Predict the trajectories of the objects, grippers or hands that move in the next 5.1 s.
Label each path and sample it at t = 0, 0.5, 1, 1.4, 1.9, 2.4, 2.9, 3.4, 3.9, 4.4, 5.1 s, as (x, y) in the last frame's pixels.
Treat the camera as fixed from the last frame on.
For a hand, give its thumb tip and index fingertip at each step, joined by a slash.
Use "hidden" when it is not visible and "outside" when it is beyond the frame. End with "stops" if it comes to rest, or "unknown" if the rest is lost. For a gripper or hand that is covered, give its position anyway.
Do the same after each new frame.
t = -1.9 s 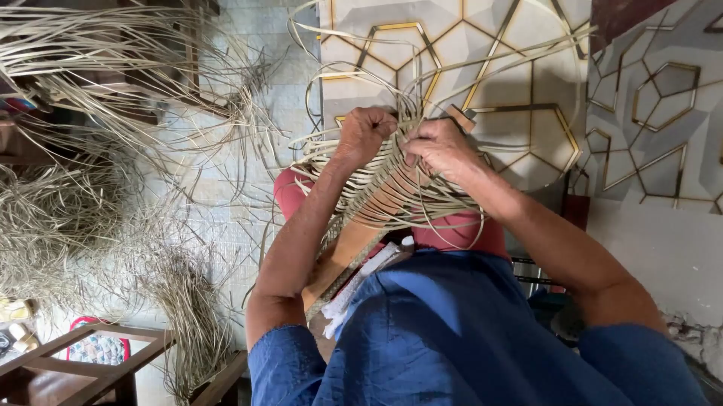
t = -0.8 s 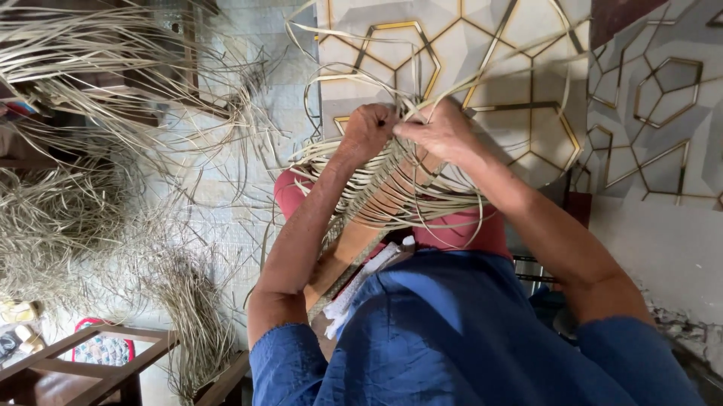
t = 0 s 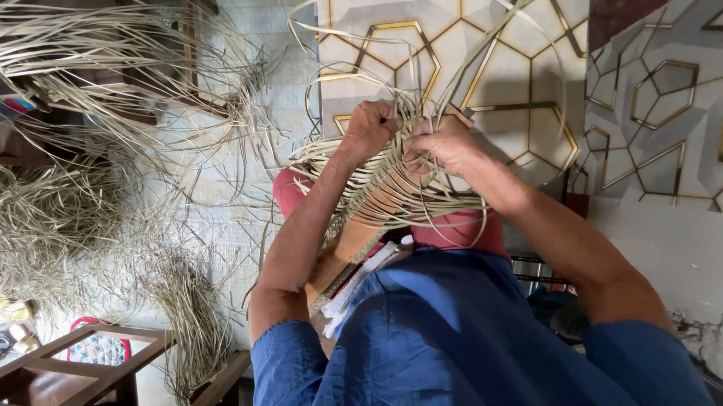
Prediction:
left hand: (399, 122)/(391, 132) (399, 133)/(389, 131) (399, 120)/(393, 131) (405, 122)/(397, 129) (408, 123)/(397, 128) (408, 128)/(398, 131) (406, 122)/(397, 127) (406, 124)/(395, 132) (417, 124)/(409, 131) (427, 118)/(410, 126) (419, 93)/(414, 103)
right hand: (403, 142)/(412, 140) (414, 94)/(407, 92) (416, 134)/(414, 131) (408, 129)/(430, 141) (419, 133)/(427, 136) (420, 112)/(423, 109) (410, 104)/(433, 115) (416, 104)/(421, 94) (431, 127)/(438, 123) (627, 51)/(660, 69) (452, 203)/(458, 205)

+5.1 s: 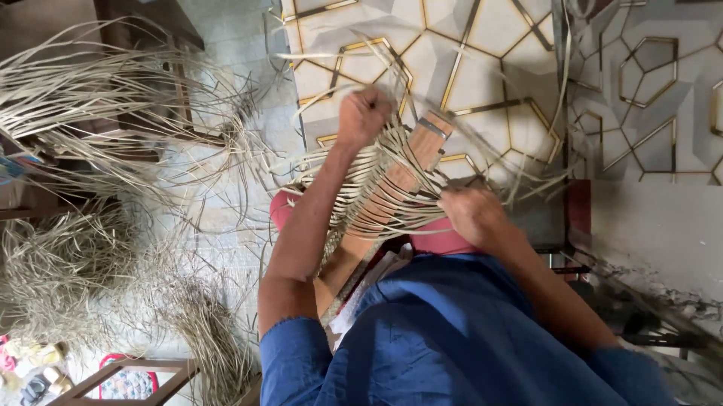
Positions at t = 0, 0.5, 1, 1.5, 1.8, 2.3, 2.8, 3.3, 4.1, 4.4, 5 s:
woven straw piece with loose strands: (368, 183) (362, 178) (367, 178) (366, 181) (369, 180) (368, 181) (369, 182) (370, 189) (386, 205) stops
wooden weaving board: (368, 223) (368, 223) (368, 223) (364, 224) (366, 224) (367, 226) (366, 227) (369, 234) hidden hidden (386, 245)
left hand: (395, 103)/(391, 113) (264, 20)/(266, 18) (302, 43)/(256, 23) (398, 121)/(389, 130) (397, 117)/(393, 126) (402, 131)/(393, 131) (379, 130)/(357, 135) (410, 165)/(405, 148) (427, 169)/(417, 165) (419, 173)/(412, 160) (409, 141)/(394, 159)
right hand: (442, 207)/(448, 208) (465, 201)/(476, 217) (601, 142)/(596, 143) (446, 158)/(450, 160) (453, 191)/(466, 201) (420, 165)/(424, 156) (447, 92)/(437, 89) (425, 112)/(424, 102) (436, 116)/(423, 108) (432, 119)/(421, 112) (425, 155)/(418, 143)

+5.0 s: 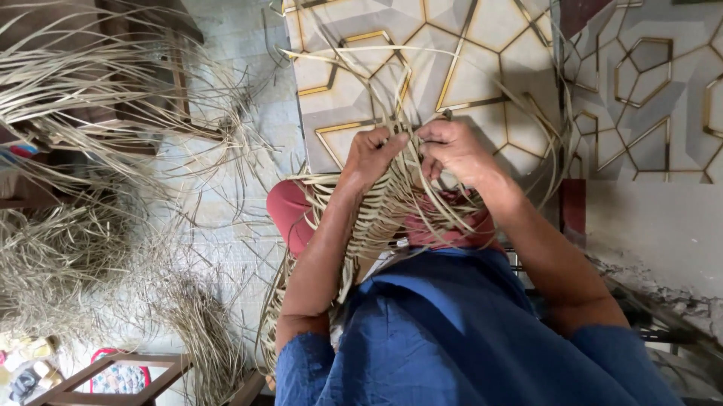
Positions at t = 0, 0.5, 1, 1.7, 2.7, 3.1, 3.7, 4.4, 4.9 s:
wooden weaving board: (382, 239) (371, 226) (369, 228) (374, 226) (371, 228) (370, 229) stops
left hand: (407, 135)/(392, 153) (390, 125)/(379, 142) (412, 147)/(426, 127) (401, 100)/(404, 108) (405, 132)/(406, 128) (408, 126)/(407, 127) (409, 148)/(408, 151) (387, 139)/(395, 129) (162, 157)/(183, 154)
right hand: (422, 150)/(415, 138) (421, 141)/(411, 133) (413, 133)/(412, 130) (410, 141)/(415, 141) (415, 136)/(417, 131) (413, 133)/(415, 130) (414, 132)/(417, 127) stops

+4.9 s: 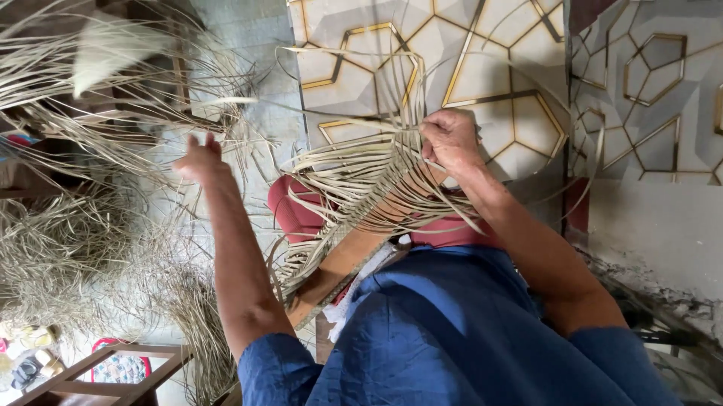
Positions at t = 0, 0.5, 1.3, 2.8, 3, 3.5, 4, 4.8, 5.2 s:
left hand: (161, 150)/(183, 147) (416, 141)/(385, 153) (416, 126)/(403, 133) (403, 106)/(393, 131) (401, 126)/(393, 133) (391, 129)/(394, 129) (389, 131)/(393, 131) stops

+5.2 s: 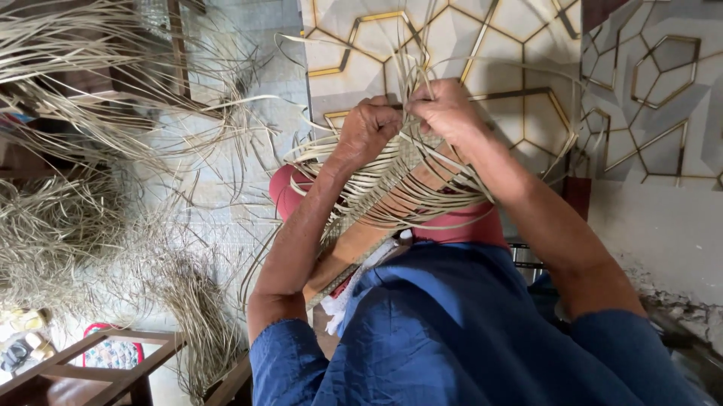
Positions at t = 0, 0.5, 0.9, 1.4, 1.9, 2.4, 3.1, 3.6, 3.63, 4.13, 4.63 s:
left hand: (400, 126)/(400, 130) (398, 123)/(403, 124) (403, 122)/(399, 127) (407, 121)/(400, 128) (405, 127)/(390, 129) (407, 121)/(401, 127) (411, 123)/(395, 128) (414, 125)/(402, 128) (415, 127)/(402, 128) (412, 119)/(400, 123) (416, 120)/(401, 127)
right hand: (411, 109)/(407, 107) (409, 124)/(416, 130) (403, 137)/(424, 144) (410, 140)/(413, 143) (417, 90)/(418, 92) (422, 111)/(419, 110) (416, 140)/(428, 149) (431, 113)/(430, 115) (431, 107)/(431, 109) (421, 111)/(418, 106) (423, 131)/(427, 131)

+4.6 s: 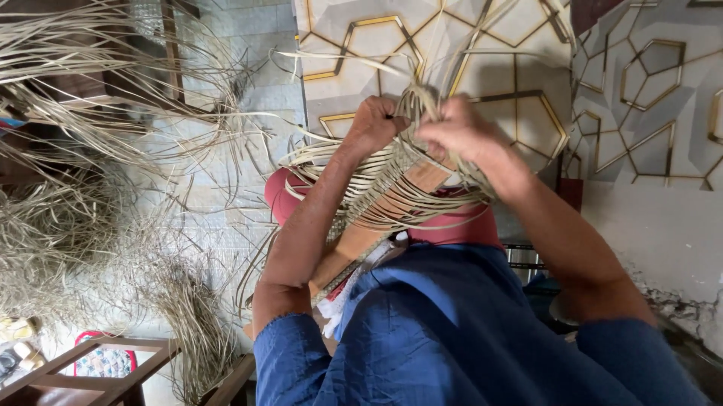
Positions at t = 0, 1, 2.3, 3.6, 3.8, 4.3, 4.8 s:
left hand: (410, 122)/(395, 129) (417, 125)/(406, 117) (399, 26)/(355, 5) (386, 134)/(375, 137) (379, 142)/(367, 140) (389, 192)/(391, 176) (420, 192)/(419, 187)

